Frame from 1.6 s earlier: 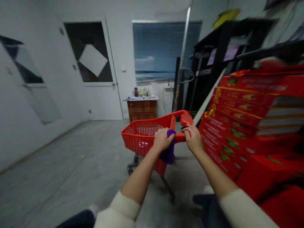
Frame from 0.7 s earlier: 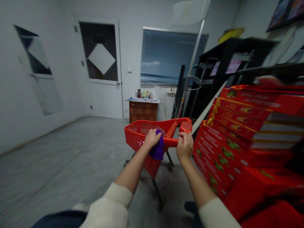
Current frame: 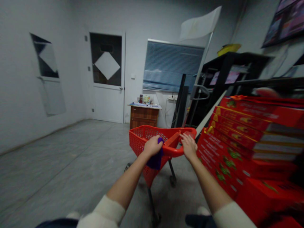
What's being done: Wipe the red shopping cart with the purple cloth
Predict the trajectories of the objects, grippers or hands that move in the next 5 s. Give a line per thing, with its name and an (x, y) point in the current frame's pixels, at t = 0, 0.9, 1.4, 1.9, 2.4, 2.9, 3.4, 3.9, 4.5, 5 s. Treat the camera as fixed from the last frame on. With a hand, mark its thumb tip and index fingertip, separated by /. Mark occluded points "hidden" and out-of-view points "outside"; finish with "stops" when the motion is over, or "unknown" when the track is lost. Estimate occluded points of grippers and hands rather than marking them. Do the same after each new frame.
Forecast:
red shopping cart: (157, 146) (162, 149) (163, 149) (163, 148) (161, 150) (162, 150) (160, 150) (161, 150) (159, 149) (155, 148)
purple cloth: (156, 155) (149, 153) (147, 147) (143, 146) (144, 147) (141, 145) (142, 146) (150, 147) (150, 148) (147, 147)
left hand: (162, 141)/(162, 141) (155, 139)/(155, 140) (167, 143)/(163, 141) (159, 139)/(155, 136) (156, 135)/(152, 135) (151, 133)/(147, 133) (148, 132)/(146, 131) (157, 135)/(156, 133) (159, 136)/(157, 134) (155, 135)/(155, 131)
right hand: (183, 138)/(179, 134) (176, 139)/(174, 134) (172, 138)/(172, 134) (167, 138)/(166, 133) (165, 138)/(164, 134) (177, 139)/(174, 137) (173, 140)/(171, 137) (173, 140)/(171, 137) (176, 141)/(174, 137) (169, 144)/(166, 140)

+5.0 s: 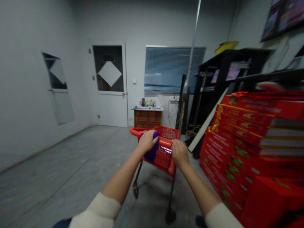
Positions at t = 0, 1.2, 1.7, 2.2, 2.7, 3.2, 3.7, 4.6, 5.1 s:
red shopping cart: (159, 149) (160, 149) (160, 150) (161, 151) (163, 155) (162, 157) (160, 156) (158, 157) (156, 159)
purple cloth: (152, 148) (151, 150) (139, 148) (136, 149) (137, 152) (149, 156) (145, 153) (137, 150) (133, 148)
left hand: (158, 136)/(158, 133) (159, 137)/(158, 135) (147, 136)/(147, 135) (145, 138)/(142, 135) (144, 153)/(149, 146) (156, 143)/(153, 139) (156, 149)/(154, 144) (150, 148)/(149, 144) (143, 149)/(145, 144)

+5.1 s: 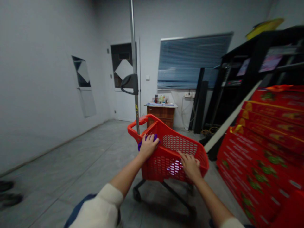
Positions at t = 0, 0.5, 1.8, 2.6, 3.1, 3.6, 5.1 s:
red shopping cart: (169, 155) (169, 151) (169, 150) (167, 149) (165, 146) (163, 146) (166, 146)
purple cloth: (147, 142) (150, 142) (151, 143) (165, 156) (169, 160) (163, 161) (158, 157)
left hand: (157, 144)/(158, 139) (160, 144)/(160, 139) (161, 142)/(161, 139) (171, 150)/(170, 145) (176, 154)/(174, 149) (169, 154)/(168, 148) (164, 149)/(164, 146)
right hand: (182, 158)/(179, 151) (181, 155)/(179, 154) (180, 154)/(179, 154) (182, 156)/(179, 151) (182, 160)/(181, 160) (181, 161)/(177, 158) (176, 165)/(178, 165)

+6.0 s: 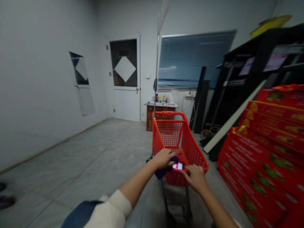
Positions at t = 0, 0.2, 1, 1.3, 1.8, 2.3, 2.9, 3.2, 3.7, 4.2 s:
red shopping cart: (176, 149) (177, 149) (172, 147) (171, 146) (174, 145) (174, 145) (173, 143) (173, 143) (175, 144) (181, 146)
purple cloth: (164, 168) (163, 159) (153, 165) (154, 166) (154, 165) (155, 164) (152, 162) (162, 167) (157, 168) (158, 169)
left hand: (175, 162)/(175, 156) (172, 153)/(172, 150) (165, 160)/(165, 156) (163, 161)/(165, 155) (163, 158)/(163, 153) (164, 157)/(164, 151) (159, 154)/(159, 149) (168, 160)/(167, 153) (164, 158)/(163, 153) (164, 159)/(164, 155)
right hand: (182, 170)/(184, 170) (182, 171)/(184, 171) (179, 166)/(178, 165) (179, 164)/(179, 166) (178, 163)/(177, 163) (179, 162)/(178, 162) (178, 159)/(177, 155) (179, 162)/(180, 157) (169, 162)/(171, 157) (175, 155)/(177, 152)

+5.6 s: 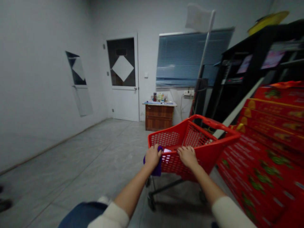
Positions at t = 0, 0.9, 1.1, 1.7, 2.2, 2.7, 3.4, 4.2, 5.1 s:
red shopping cart: (189, 151) (191, 151) (192, 151) (191, 152) (189, 153) (180, 153) (178, 153) (179, 150) (180, 149)
purple cloth: (155, 163) (154, 159) (156, 159) (162, 159) (157, 157) (156, 156) (165, 158) (159, 154) (171, 156)
left hand: (161, 151)/(159, 148) (158, 149)/(158, 144) (161, 149)/(159, 144) (166, 149)/(164, 145) (162, 148)/(161, 144) (161, 146)/(159, 143) (169, 149)/(167, 143) (162, 145)/(161, 141) (175, 147)/(174, 142)
right hand: (179, 150)/(178, 151) (176, 150)/(175, 152) (175, 150)/(174, 152) (184, 148)/(185, 151) (177, 150)/(178, 153) (179, 148)/(180, 151) (180, 149)/(180, 150) (185, 149)/(180, 145) (186, 152)/(182, 145)

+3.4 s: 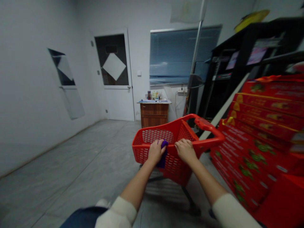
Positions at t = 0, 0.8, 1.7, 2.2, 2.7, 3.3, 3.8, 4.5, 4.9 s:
purple cloth: (161, 155) (155, 152) (168, 153) (172, 152) (168, 151) (179, 153) (178, 153) (179, 151) (181, 151)
left hand: (165, 146)/(163, 141) (159, 143)/(157, 139) (171, 144)/(169, 139) (174, 143)/(172, 139) (171, 142)/(169, 138) (180, 143)/(178, 138) (179, 143)/(178, 138) (181, 141)/(180, 136) (182, 141)/(181, 136)
right hand: (176, 145)/(175, 147) (180, 145)/(176, 142) (181, 148)/(178, 141) (188, 144)/(186, 141) (187, 145)/(185, 141) (188, 145)/(187, 140) (196, 143)/(197, 141) (196, 143)/(194, 138) (204, 141)/(204, 141)

